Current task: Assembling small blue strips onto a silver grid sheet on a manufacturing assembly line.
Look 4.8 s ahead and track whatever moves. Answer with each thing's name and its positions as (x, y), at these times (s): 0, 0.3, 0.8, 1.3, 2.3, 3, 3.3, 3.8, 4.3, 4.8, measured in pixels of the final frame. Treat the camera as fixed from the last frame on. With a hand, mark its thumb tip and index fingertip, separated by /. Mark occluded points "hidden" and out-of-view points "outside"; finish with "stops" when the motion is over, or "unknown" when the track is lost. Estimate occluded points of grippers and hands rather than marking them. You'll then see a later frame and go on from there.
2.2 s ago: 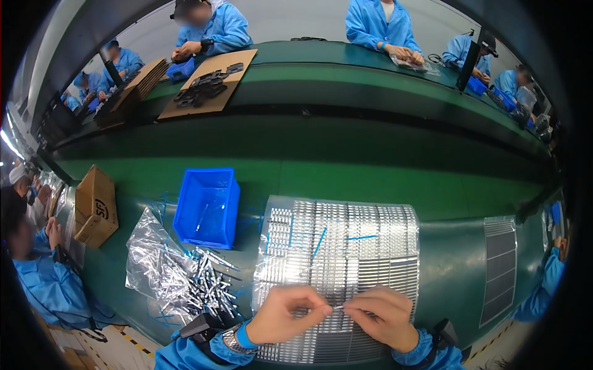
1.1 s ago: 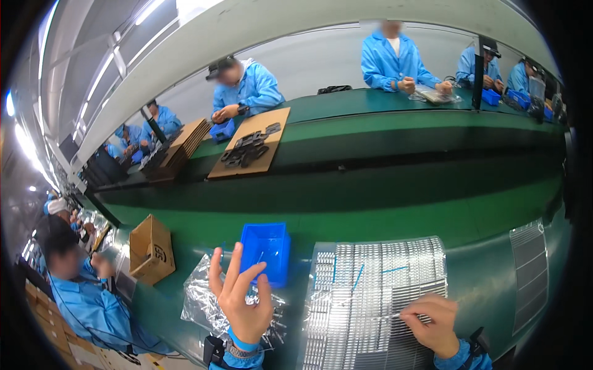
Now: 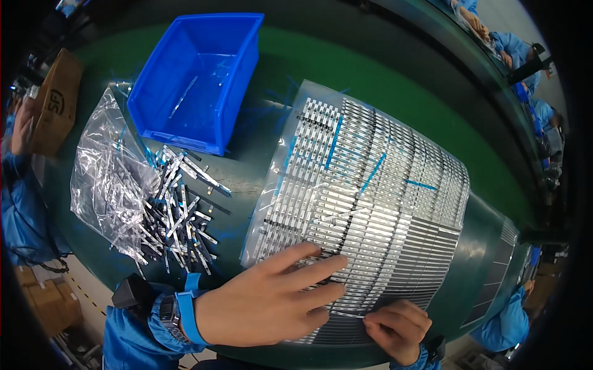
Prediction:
left hand: (307, 322)/(308, 316) (309, 322)/(309, 317) (309, 322)/(312, 316) (308, 326)/(313, 318) (318, 323)/(338, 319) (323, 323)/(341, 318) (324, 323)/(343, 317) (322, 319)/(341, 313) (335, 272)/(352, 259) (323, 201)/(331, 200)
right hand: (363, 320)/(371, 316) (363, 319)/(371, 316) (369, 318)/(374, 314) (364, 317)/(369, 315) (360, 317)/(363, 314) (359, 315)/(365, 311) (359, 311)/(369, 308) (368, 306)/(377, 299) (360, 306)/(369, 293) (380, 271)/(388, 265)

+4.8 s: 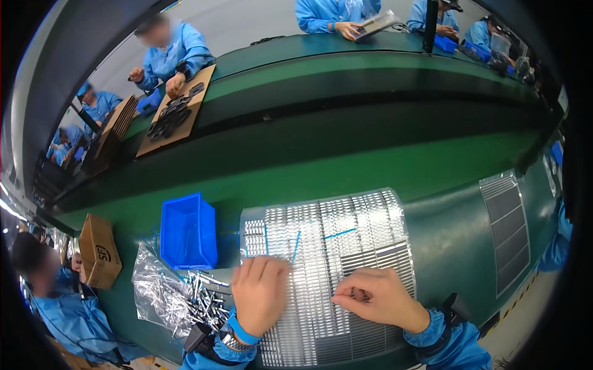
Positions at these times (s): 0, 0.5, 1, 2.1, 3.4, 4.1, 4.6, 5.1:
thin silver strip: hidden (322, 306) (327, 305) (335, 314) (325, 294) (338, 332) (340, 341) (338, 340)
left hand: (281, 272)/(282, 271) (313, 307)/(311, 300) (323, 308)/(317, 302) (326, 317)/(325, 311) (276, 300)/(267, 299) (280, 323)/(280, 313) (305, 351)/(307, 347) (308, 350)/(308, 346)
right hand: (337, 301)/(341, 295) (327, 315)/(330, 305) (336, 307)/(334, 302) (337, 311)/(336, 306) (347, 293)/(346, 289) (363, 327)/(365, 324) (365, 340)/(364, 336) (365, 338)/(363, 335)

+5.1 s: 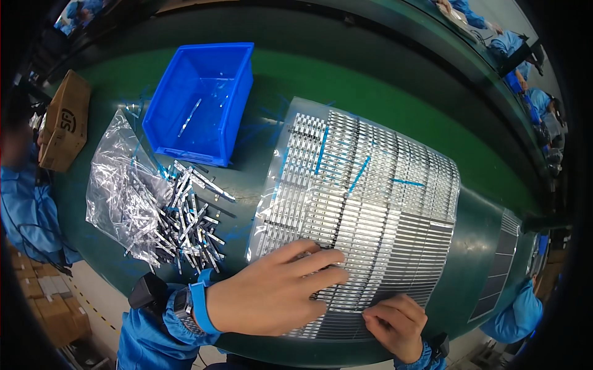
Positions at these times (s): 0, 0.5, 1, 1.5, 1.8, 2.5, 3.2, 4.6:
left hand: (313, 320)/(314, 314) (316, 320)/(315, 314) (320, 322)/(328, 316) (320, 322)/(328, 315) (321, 321)/(334, 315) (330, 323)/(345, 316) (319, 326)/(338, 312) (336, 274)/(346, 271)
right hand: (366, 314)/(369, 311) (366, 315)/(368, 312) (363, 314)/(367, 311) (361, 315)/(365, 312) (360, 315)/(365, 311) (364, 316)/(369, 309) (377, 310)/(387, 298) (374, 288)/(378, 266)

